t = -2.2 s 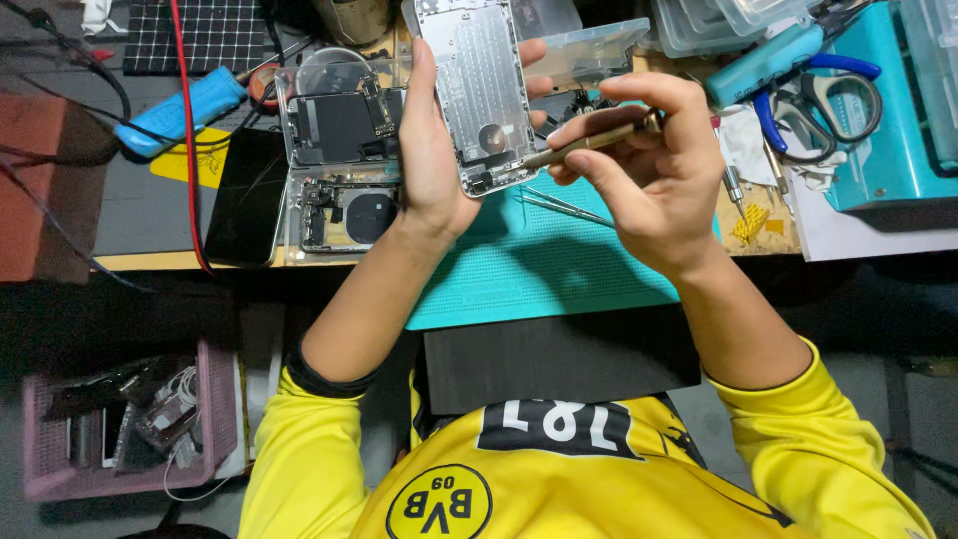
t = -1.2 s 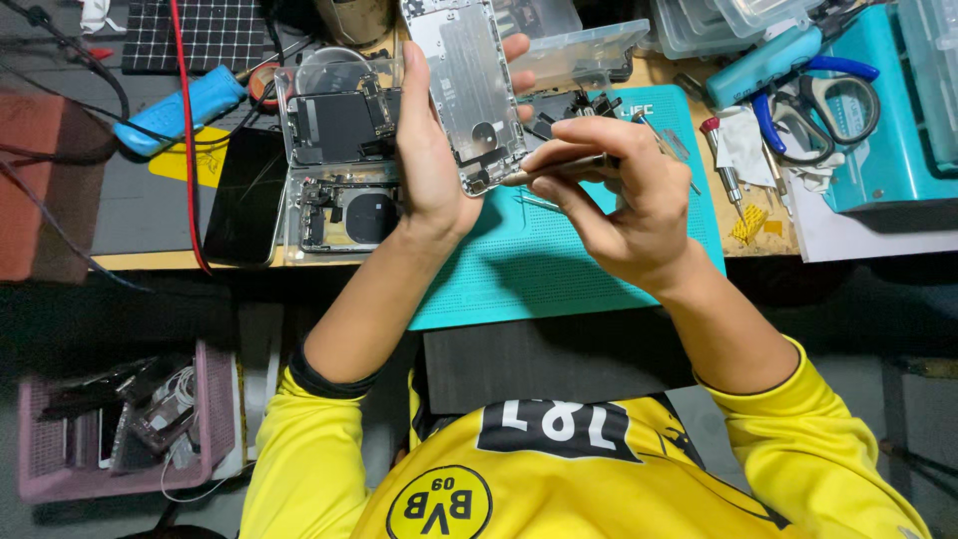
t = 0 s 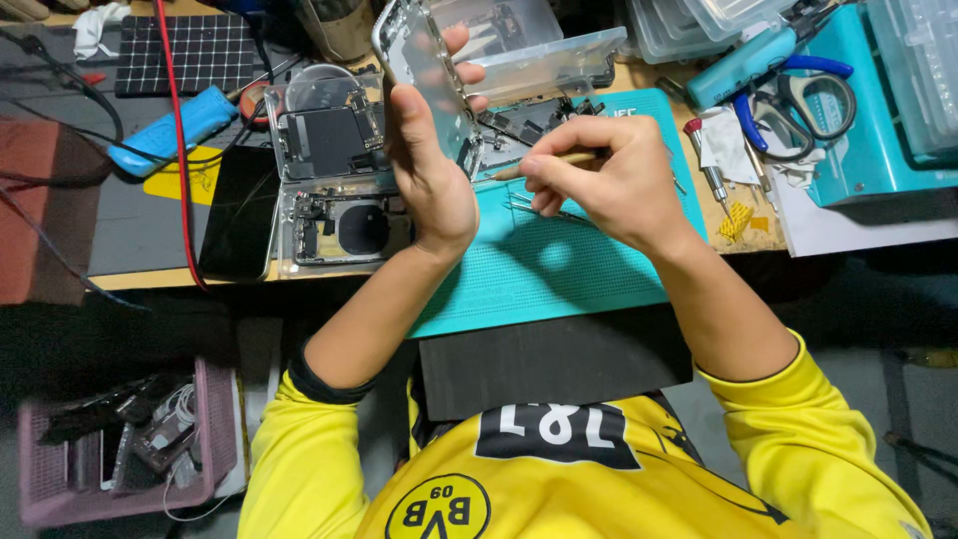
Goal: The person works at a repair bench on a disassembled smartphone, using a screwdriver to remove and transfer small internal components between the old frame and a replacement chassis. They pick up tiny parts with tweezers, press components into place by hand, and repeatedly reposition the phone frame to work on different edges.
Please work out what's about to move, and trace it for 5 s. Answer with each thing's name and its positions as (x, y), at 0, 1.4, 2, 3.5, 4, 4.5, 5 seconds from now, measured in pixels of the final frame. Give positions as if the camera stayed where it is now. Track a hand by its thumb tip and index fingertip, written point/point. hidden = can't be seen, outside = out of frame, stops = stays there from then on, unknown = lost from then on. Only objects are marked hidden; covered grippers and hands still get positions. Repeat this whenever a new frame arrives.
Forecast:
silver phone chassis: (431, 82) (458, 66) (455, 80) (456, 94) stops
bronze precision screwdriver: (545, 165) (558, 162) (560, 154) (532, 135) stops
left hand: (396, 103)/(444, 53) (423, 71)/(471, 33) (408, 72)/(468, 32) (396, 65)/(467, 36) stops
right hand: (533, 166)/(532, 165) (541, 167)/(545, 161) (542, 151)/(562, 123) (507, 168)/(553, 68) stops

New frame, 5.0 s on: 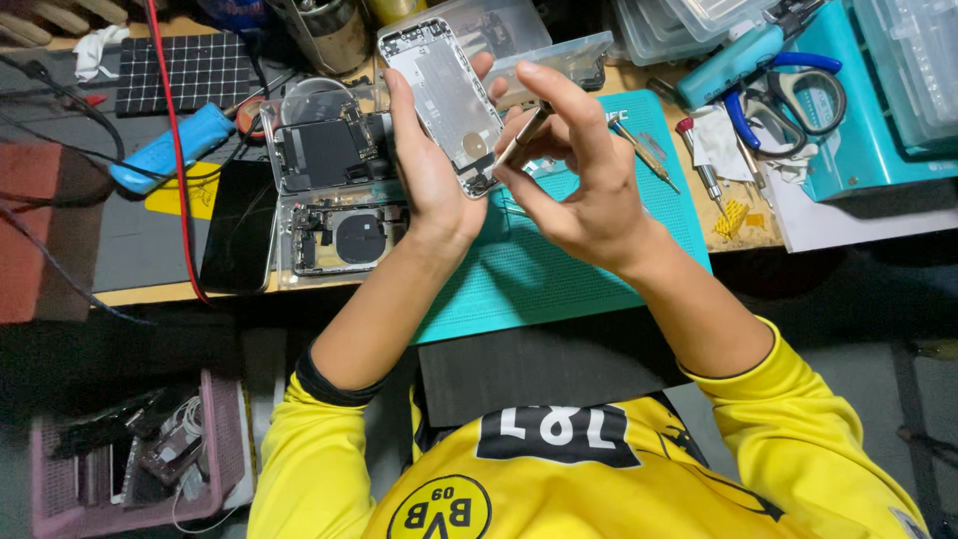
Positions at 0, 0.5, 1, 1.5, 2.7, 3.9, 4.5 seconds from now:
silver phone chassis: (446, 102) (445, 102) (442, 103) (405, 106) (413, 109) (436, 99) (432, 94)
bronze precision screwdriver: (518, 141) (518, 142) (521, 135) (564, 92) (540, 130) (545, 153) (540, 154)
left hand: (385, 78)/(456, 48) (385, 80)/(456, 49) (381, 80)/(453, 48) (336, 86)/(407, 42) (340, 79)/(423, 38) (359, 72)/(449, 38) (358, 73)/(437, 25)
right hand: (496, 173)/(533, 74) (496, 179)/(529, 77) (497, 176)/(537, 71) (532, 126)/(556, 56) (523, 148)/(525, 130) (526, 165)/(565, 120) (520, 168)/(560, 133)

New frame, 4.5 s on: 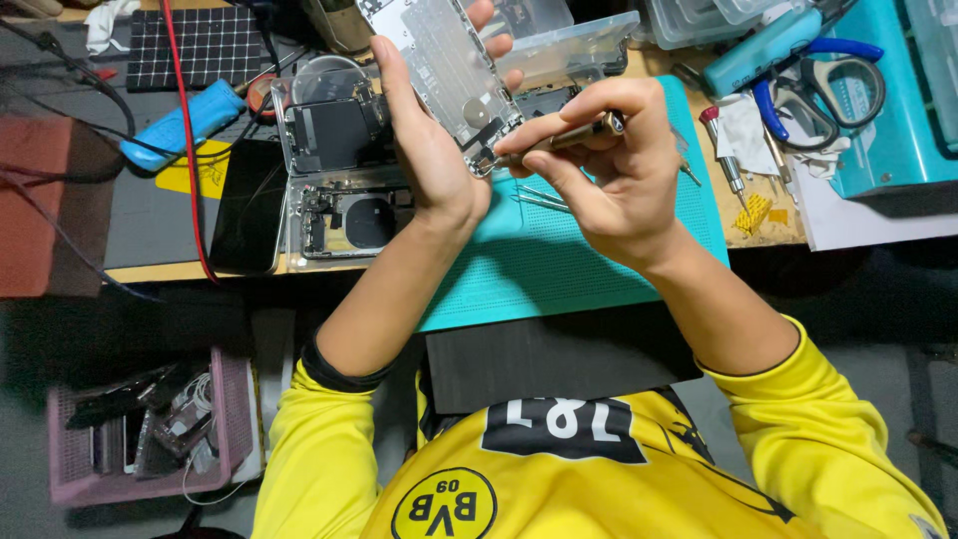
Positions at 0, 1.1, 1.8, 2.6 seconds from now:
silver phone chassis: (448, 75) (406, 73) (427, 80) (432, 82)
bronze precision screwdriver: (557, 141) (540, 158) stops
left hand: (371, 51)/(454, 2) (352, 87)/(419, 28) (369, 76)/(436, 28) (372, 75)/(440, 30)
right hand: (536, 154)/(580, 119) (524, 156)/(536, 179) (530, 177)/(529, 154) (525, 173)/(530, 150)

